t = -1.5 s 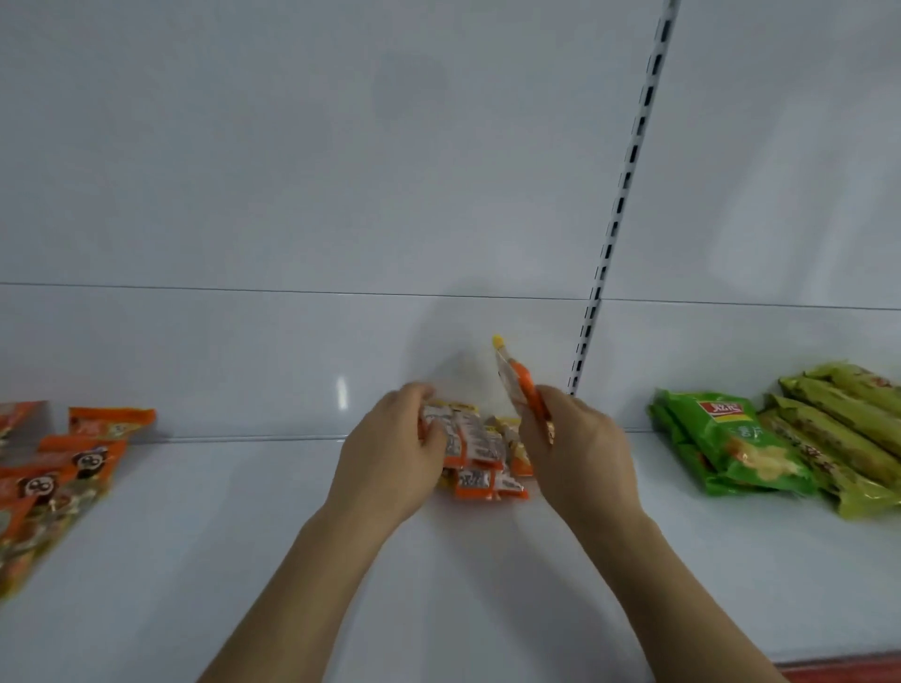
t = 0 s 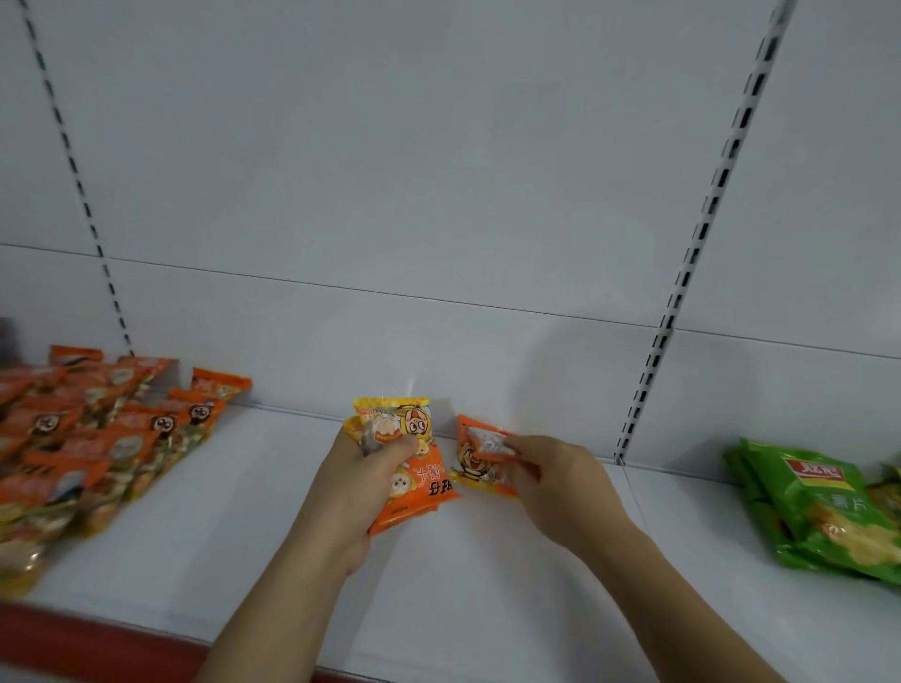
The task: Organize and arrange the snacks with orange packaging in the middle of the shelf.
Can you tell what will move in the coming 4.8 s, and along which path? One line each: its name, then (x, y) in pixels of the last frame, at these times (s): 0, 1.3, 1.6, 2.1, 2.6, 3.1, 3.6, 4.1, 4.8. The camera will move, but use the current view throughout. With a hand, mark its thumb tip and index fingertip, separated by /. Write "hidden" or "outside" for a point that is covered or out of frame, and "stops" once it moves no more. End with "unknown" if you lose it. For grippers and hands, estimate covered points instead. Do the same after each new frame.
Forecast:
orange snack packet: hidden (494, 443) (477, 452) (366, 458) (274, 500) (256, 414) (277, 411) (288, 401) hidden
orange snack packet: (486, 455) (442, 471) (404, 461) (319, 459) (222, 457) (112, 454) (76, 428) (115, 429) (124, 422)
orange snack packet: hidden (400, 481) (350, 474) (324, 498) (194, 490) (44, 472) (18, 446) (71, 437) (48, 433)
left hand: (422, 435)/(416, 420) (448, 436)/(451, 424) (385, 440)/(383, 423) (335, 406)/(354, 419) (258, 463)/(254, 445) (75, 421)/(88, 394) (26, 396)/(68, 384) (82, 389)/(121, 386) (103, 377)/(83, 356)
right hand: (507, 456)/(495, 442) (471, 518)/(450, 431) (466, 487)/(469, 456) (350, 518)/(358, 458) (277, 507)/(260, 483) (257, 420)/(255, 409) (265, 423)/(287, 396) (248, 420)/(299, 389) (153, 411)/(170, 403)

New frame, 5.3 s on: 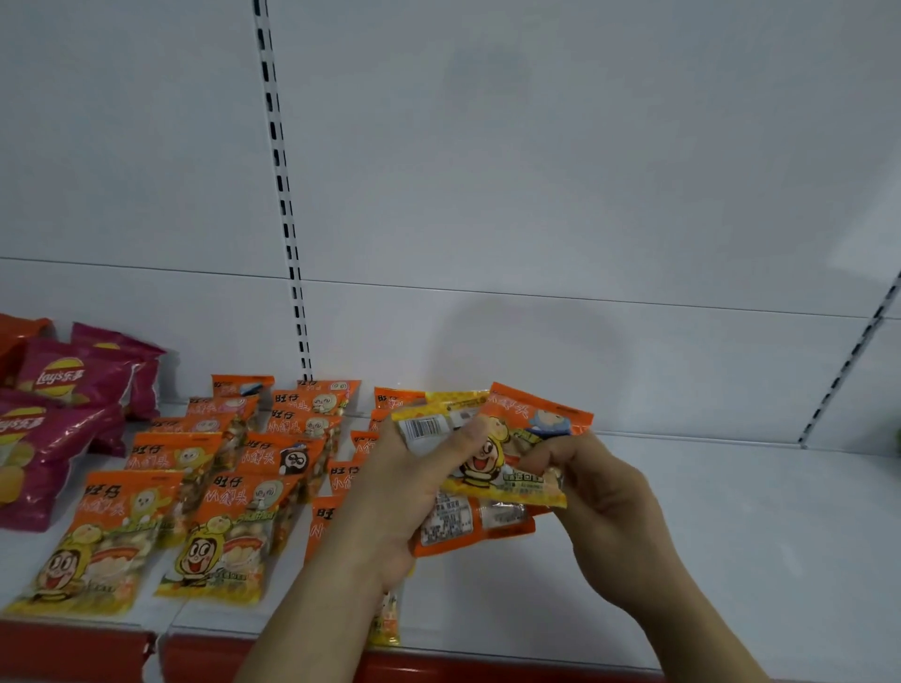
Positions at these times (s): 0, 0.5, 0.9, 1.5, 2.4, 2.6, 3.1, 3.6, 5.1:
orange snack packet: (518, 446) (530, 434) (471, 451) (486, 431) stops
orange snack packet: (434, 472) (415, 472) (352, 465) (403, 463) (469, 427) (480, 450) (535, 421) (476, 484) hidden
orange snack packet: hidden (457, 398) (390, 396) (444, 401) (449, 487) (450, 515) (423, 438) (383, 450) (493, 505)
orange snack packet: hidden hidden hidden hidden hidden hidden (347, 410) (304, 430) (418, 455)
left hand: (492, 423)/(488, 401) (438, 417)/(402, 391) (366, 425)/(349, 406) (420, 417)/(381, 392) (427, 392)/(434, 383) (476, 432)/(456, 402) (420, 407)/(394, 394) (375, 424)/(357, 407) (455, 423)/(440, 408)
right hand: (529, 476)/(523, 473) (543, 416)/(569, 376) (480, 444)/(476, 407) (482, 398)/(479, 405) (489, 451)/(487, 450) (509, 456)/(489, 462) (533, 431)/(550, 381) (483, 484)/(494, 437) (504, 512)/(492, 455)

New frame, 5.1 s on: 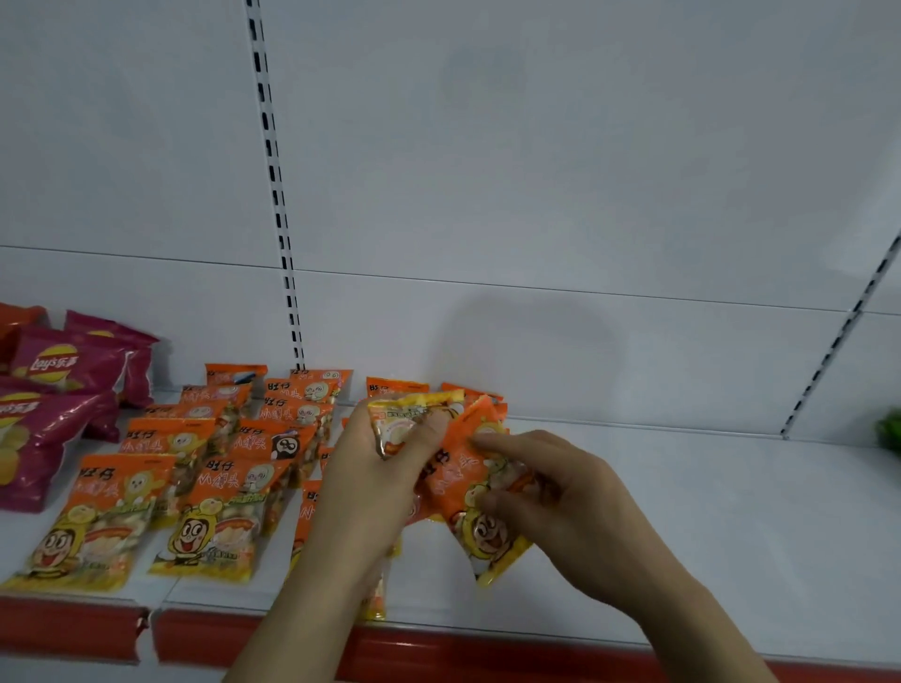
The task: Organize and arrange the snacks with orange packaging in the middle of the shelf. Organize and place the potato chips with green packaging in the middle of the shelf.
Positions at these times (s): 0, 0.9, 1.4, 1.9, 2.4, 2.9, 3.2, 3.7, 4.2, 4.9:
orange snack packet: (479, 489) (475, 465) stops
orange snack packet: (404, 437) (437, 493) (490, 481) (474, 539) (454, 549) (460, 554) (479, 559) stops
left hand: (441, 407)/(427, 393) (422, 426)/(425, 443) (467, 453)/(455, 447) (473, 436)/(478, 430) (434, 508)/(426, 490) (459, 519)/(451, 495) (501, 506)/(490, 478) outside/(838, 554) outside outside
right hand: (488, 494)/(476, 439) (498, 457)/(500, 414) (522, 474)/(549, 423) (493, 507)/(482, 437) (453, 543)/(468, 476) (473, 551)/(479, 483) (564, 552)/(590, 493) outside outside outside

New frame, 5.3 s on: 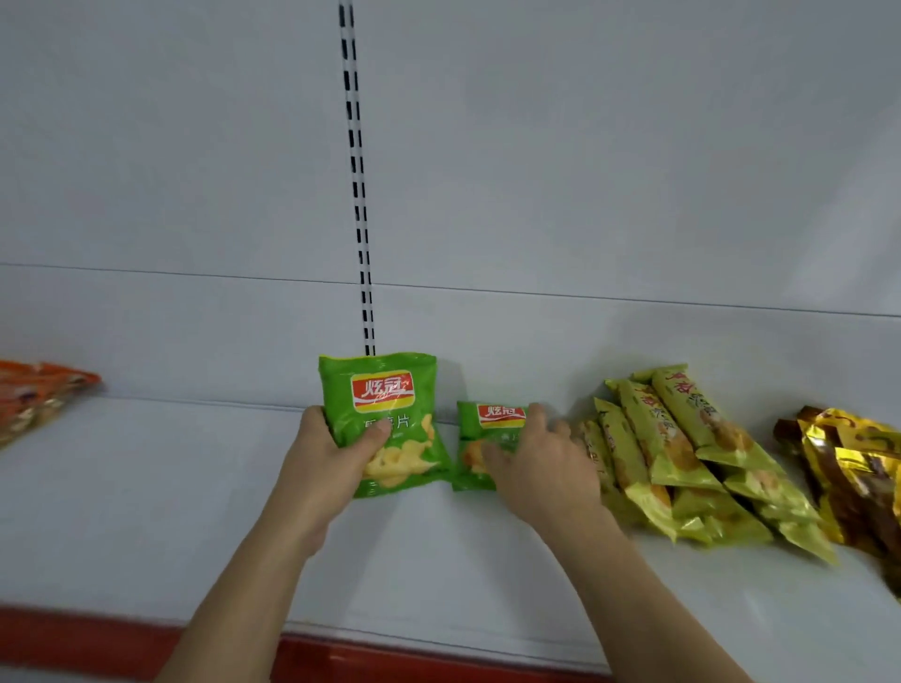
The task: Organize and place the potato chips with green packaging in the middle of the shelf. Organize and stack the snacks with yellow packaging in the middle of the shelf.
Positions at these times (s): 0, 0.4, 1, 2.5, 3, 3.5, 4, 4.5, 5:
green potato chip bag: (384, 423) (331, 433) (48, 457) outside outside outside outside stops
green potato chip bag: (490, 444) (465, 408) (132, 498) (107, 388) stops
left hand: (387, 417)/(362, 411) (337, 437)/(312, 420) (75, 461)/(75, 441) outside outside outside/(24, 434) (118, 484)/(149, 420) (531, 533)/(521, 456) (645, 432)/(640, 432)
right hand: (489, 440)/(533, 413) (463, 421)/(501, 354) (106, 518)/(112, 419) (68, 387)/(131, 339) (6, 456)/(49, 402) (31, 450)/(103, 406) (56, 529)/(209, 447) (588, 582)/(658, 515) (688, 422)/(731, 422)

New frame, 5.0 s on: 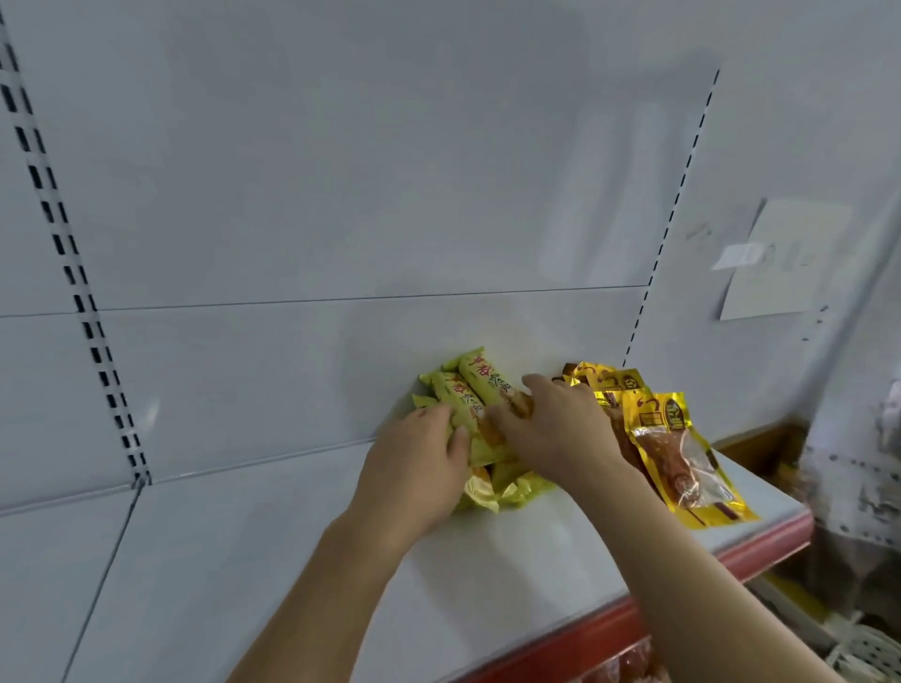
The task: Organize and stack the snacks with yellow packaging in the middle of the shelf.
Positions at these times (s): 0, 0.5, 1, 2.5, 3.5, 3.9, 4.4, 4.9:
long yellow snack pack: hidden hidden hidden (388, 418) outside outside outside outside
long yellow snack pack: (462, 408) (449, 373) (404, 431) (360, 451) outside outside outside outside
left hand: (461, 421)/(457, 420) (485, 342)/(476, 371) (430, 373)/(415, 397) (402, 396)/(396, 387) outside outside outside outside
right hand: (493, 402)/(523, 392) (489, 389)/(480, 391) (472, 398)/(499, 405) (416, 421)/(390, 372) outside outside outside outside

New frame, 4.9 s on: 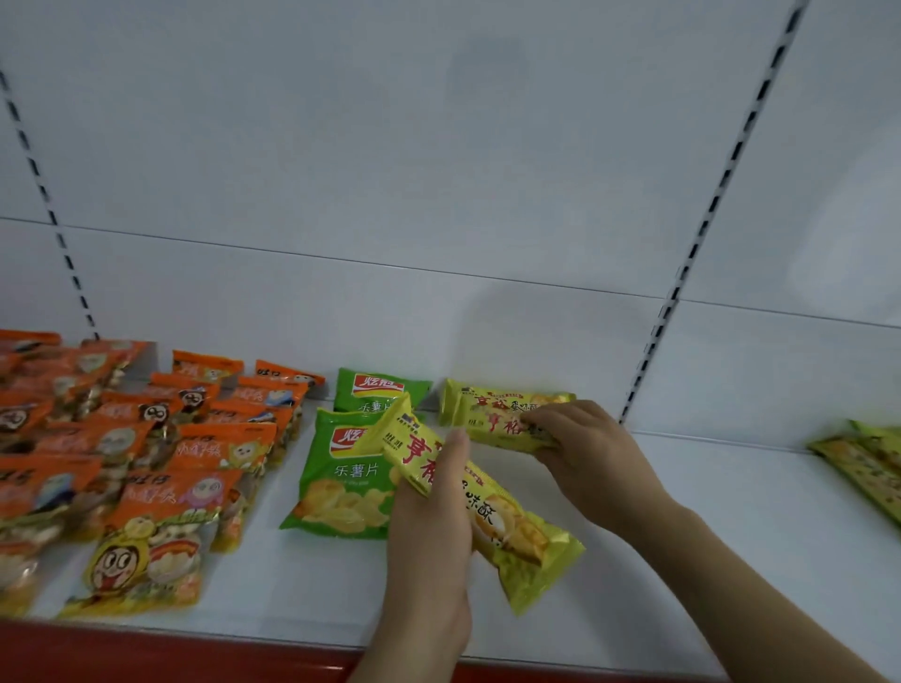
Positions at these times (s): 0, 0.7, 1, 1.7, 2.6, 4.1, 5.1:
long yellow snack pack: (472, 500) (554, 459) (542, 453) (517, 454) (610, 471) stops
left hand: (459, 420)/(456, 437) (521, 428)/(530, 423) (527, 438)/(529, 423) (538, 464)/(509, 424) outside outside outside
right hand: (541, 455)/(528, 419) (580, 385)/(560, 397) (567, 444)/(554, 426) (544, 470)/(544, 432) outside outside outside

